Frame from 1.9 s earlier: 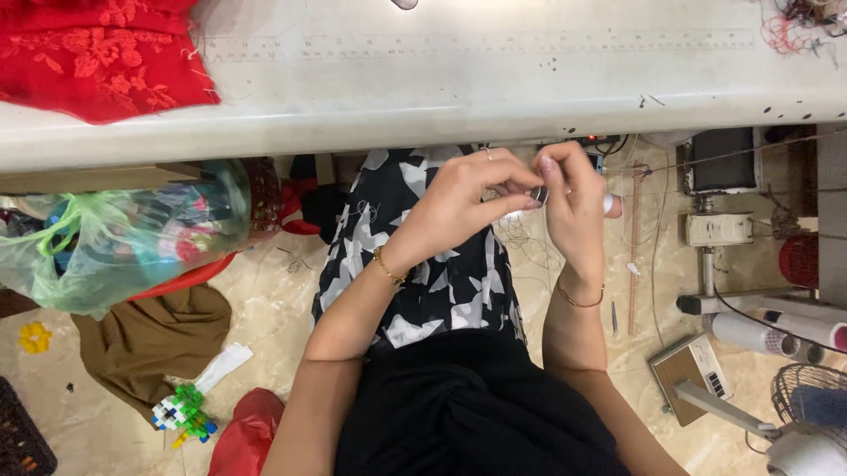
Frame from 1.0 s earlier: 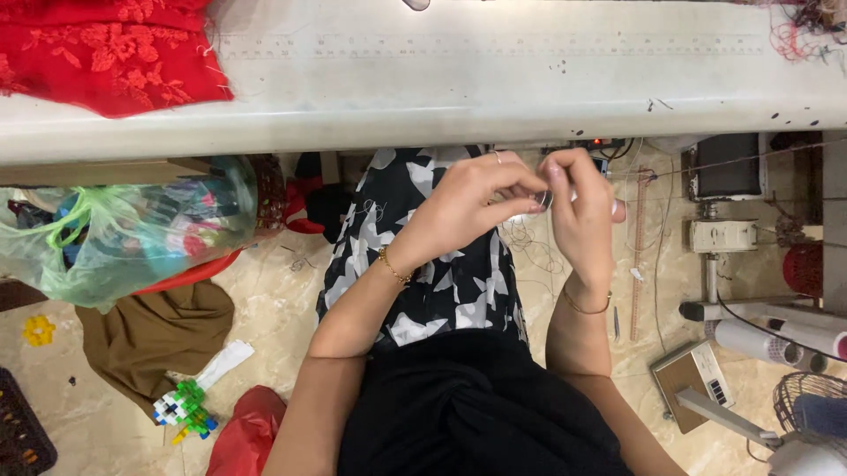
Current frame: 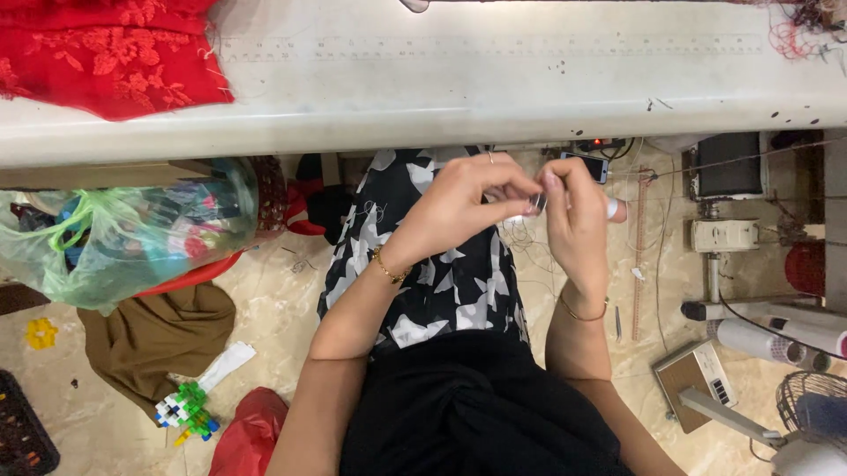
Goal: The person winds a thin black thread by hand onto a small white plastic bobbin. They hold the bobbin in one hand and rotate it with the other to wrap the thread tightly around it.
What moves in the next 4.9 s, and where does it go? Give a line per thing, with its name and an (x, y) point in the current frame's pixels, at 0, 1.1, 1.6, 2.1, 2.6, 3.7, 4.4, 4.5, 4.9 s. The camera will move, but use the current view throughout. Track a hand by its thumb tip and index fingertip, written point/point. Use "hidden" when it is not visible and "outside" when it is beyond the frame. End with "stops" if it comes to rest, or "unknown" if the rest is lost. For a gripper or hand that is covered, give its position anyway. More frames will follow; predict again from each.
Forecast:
small bobbin with black thread: (540, 202) (538, 195) (540, 187) (543, 178) (533, 166) (525, 177) (519, 146) stops
left hand: (530, 202)/(533, 188) (528, 200)/(535, 184) (529, 193)/(532, 175) (531, 191)/(538, 171) (524, 181)/(529, 158) (517, 183)/(520, 163) (516, 164)/(519, 144) (508, 162)/(511, 144) (508, 158)/(511, 137)
right hand: (547, 175)/(545, 178) (545, 164)/(540, 168) (545, 151)/(541, 155) (544, 155)/(539, 156) (539, 163)/(531, 155) (547, 167)/(543, 173) (514, 188)/(515, 189) (526, 191)/(524, 193) (516, 195)/(513, 196)

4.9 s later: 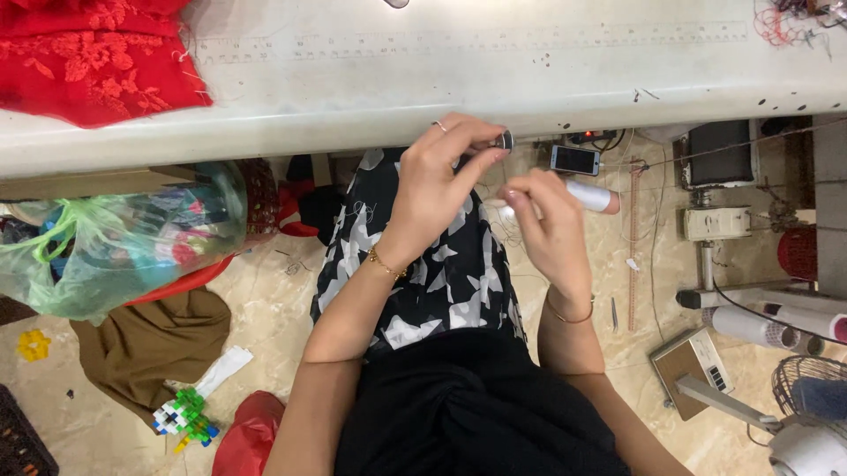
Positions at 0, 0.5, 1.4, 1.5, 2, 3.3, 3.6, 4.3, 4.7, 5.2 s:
small bobbin with black thread: (504, 140) (514, 150) (527, 153) (509, 134) (503, 138) (508, 137) (522, 178) (513, 143) stops
left hand: (500, 153)/(501, 132) (503, 162)/(508, 136) (513, 165)/(521, 138) (500, 150)/(506, 124) (496, 150)/(502, 125) (505, 155)/(510, 130) (507, 176)/(515, 156) (504, 160)/(512, 135) stops
right hand: (510, 191)/(507, 192) (518, 178)/(516, 182) (536, 153)/(530, 152) (492, 198)/(496, 195) (494, 197)/(497, 196) (505, 174)/(504, 172) (535, 151)/(531, 156) (501, 186)/(501, 180) (522, 159)/(516, 153) (515, 166)/(515, 163)

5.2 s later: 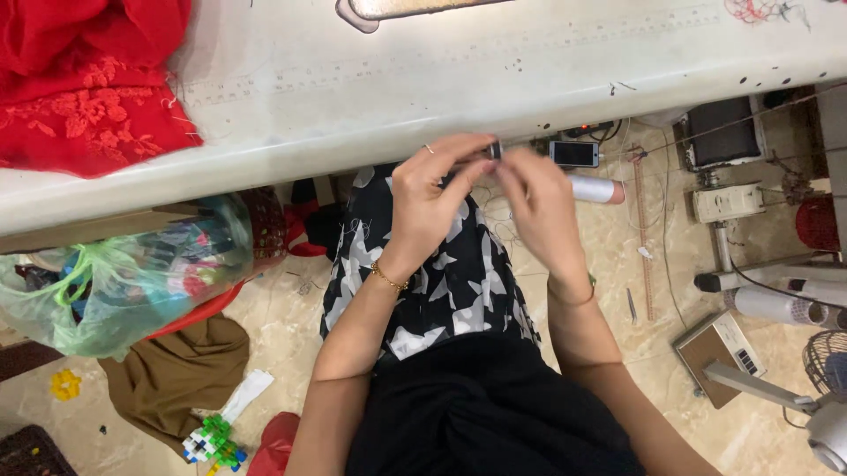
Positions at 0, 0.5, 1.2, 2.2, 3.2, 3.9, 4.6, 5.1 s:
small bobbin with black thread: (495, 151) (502, 155) (500, 155) (506, 151) (511, 168) (493, 123) (545, 2) outside
thin black thread: hidden hidden hidden hidden hidden (491, 152) outside outside
left hand: (485, 166)/(490, 142) (493, 168)/(497, 144) (490, 167)/(493, 144) (496, 167)/(497, 144) (498, 175)/(505, 151) (488, 138)/(488, 113) (533, 11)/outside outside
right hand: (499, 168)/(499, 165) (504, 172)/(504, 170) (503, 187)/(503, 185) (518, 164)/(516, 162) (533, 144)/(527, 144) (489, 173)/(494, 169) outside outside

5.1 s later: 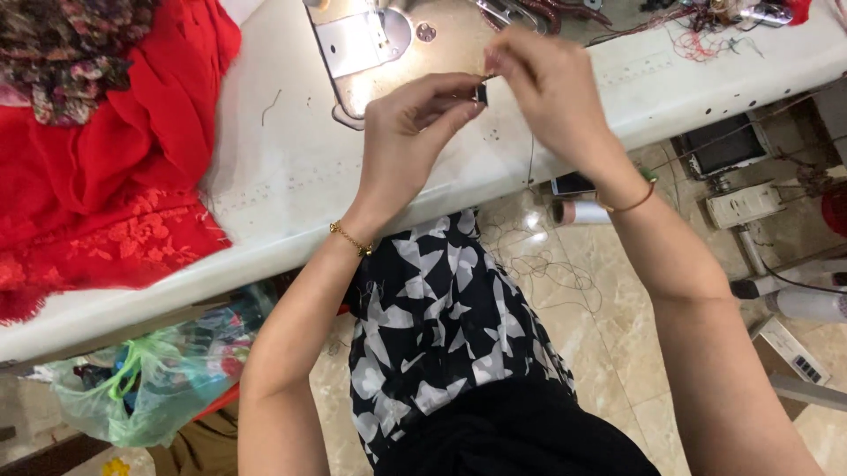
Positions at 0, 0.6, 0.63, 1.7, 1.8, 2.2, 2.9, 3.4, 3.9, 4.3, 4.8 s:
small bobbin with black thread: (480, 94) (460, 70) (461, 71) (489, 104) (476, 76) (491, 105) (475, 86) (472, 88) (467, 66) (403, 66) (313, 42)
thin black thread: (490, 75) (457, 106) (454, 108) (524, 147) (525, 163) (512, 146) (468, 121) (470, 121) (503, 149) (476, 126) (488, 120)
left hand: (474, 109)/(477, 81) (456, 83)/(456, 57) (458, 86)/(458, 60) (477, 110)/(483, 89) (472, 95)/(475, 68) (482, 116)/(487, 90) (470, 98)/(470, 73) (466, 100)/(466, 75) (448, 78)/(468, 61) (392, 76)/(408, 57) (306, 61)/(314, 38)
right hand: (500, 58)/(495, 56) (465, 131)/(466, 127) (466, 123)/(465, 118) (491, 60)/(494, 66) (492, 83)/(485, 88) (498, 65)/(498, 67) (476, 142)/(475, 143) (480, 141)/(480, 142) (504, 83)/(488, 98) (526, 172)/(514, 139) (657, 185)/(651, 188)

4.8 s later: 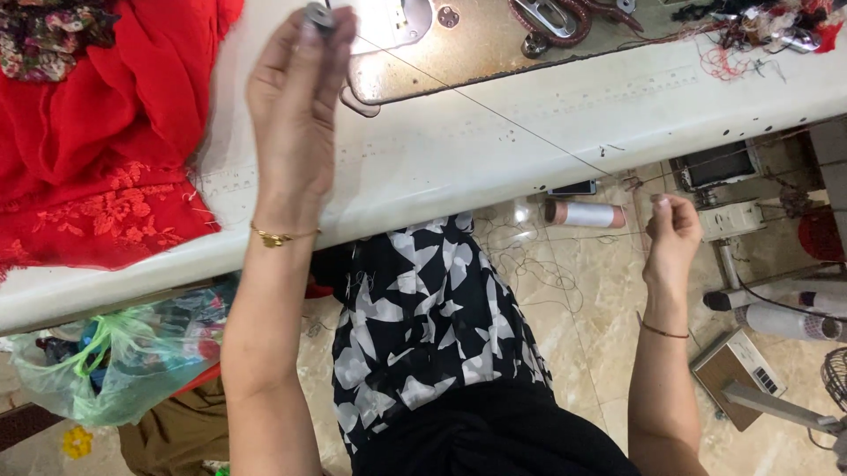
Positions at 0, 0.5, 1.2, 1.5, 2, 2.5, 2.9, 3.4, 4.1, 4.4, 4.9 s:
small bobbin with black thread: (319, 17) (514, 160) (509, 146) (535, 168) (541, 178) (535, 167) (528, 171) (538, 168) (517, 165) (509, 141) (518, 165)
thin black thread: (496, 112) (535, 185) (498, 190) (541, 154) (548, 162) (536, 144) (535, 149) (524, 156) (509, 166) (503, 170) (510, 171)
left hand: (310, 39)/(320, 12) (502, 171)/(511, 144) (494, 162)/(502, 132) (520, 183)/(532, 154) (524, 188)/(537, 160) (518, 182)/(527, 156) (514, 179)/(526, 153) (521, 180)/(531, 160) (506, 175)/(515, 150) (498, 156)/(506, 132) (510, 176)/(517, 154)
right hand: (662, 199)/(656, 201) (577, 188)/(579, 163) (500, 215)/(503, 209) (552, 143)/(555, 143) (560, 146)/(557, 144) (547, 119)/(544, 120) (549, 134)/(547, 130) (543, 144)/(535, 138) (541, 157)/(531, 152) (509, 191)/(506, 188) (540, 152)/(533, 150)

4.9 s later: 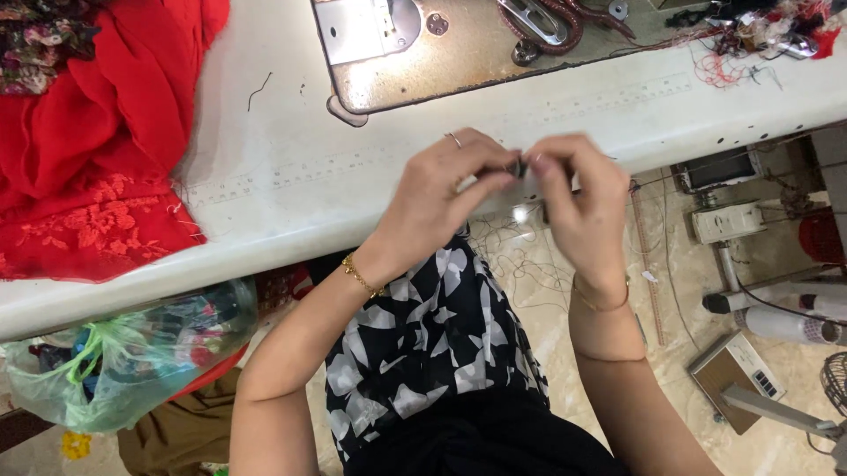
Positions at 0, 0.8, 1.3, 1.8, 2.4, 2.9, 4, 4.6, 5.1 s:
small bobbin with black thread: (517, 167) (510, 160) (516, 180) (517, 179) (501, 163) (505, 161) (507, 177) (486, 169) (482, 173)
thin black thread: (510, 172) (521, 173) (520, 166) (519, 159) (493, 188) (499, 185) (513, 166) (516, 168) (504, 164)
left hand: (510, 177)/(517, 155) (502, 173)/(511, 147) (504, 192)/(513, 167) (503, 192)/(510, 166) (491, 176)/(500, 153) (492, 173)/(501, 148) (504, 197)/(513, 168) (479, 177)/(498, 150) (486, 168)/(496, 157)
right hand: (540, 153)/(533, 151) (541, 168)/(535, 167) (536, 147)/(535, 149) (526, 142)/(523, 145) (498, 202)/(498, 196) (504, 199)/(500, 193) (522, 163)/(524, 167) (551, 163)/(551, 170) (517, 166)/(512, 154)

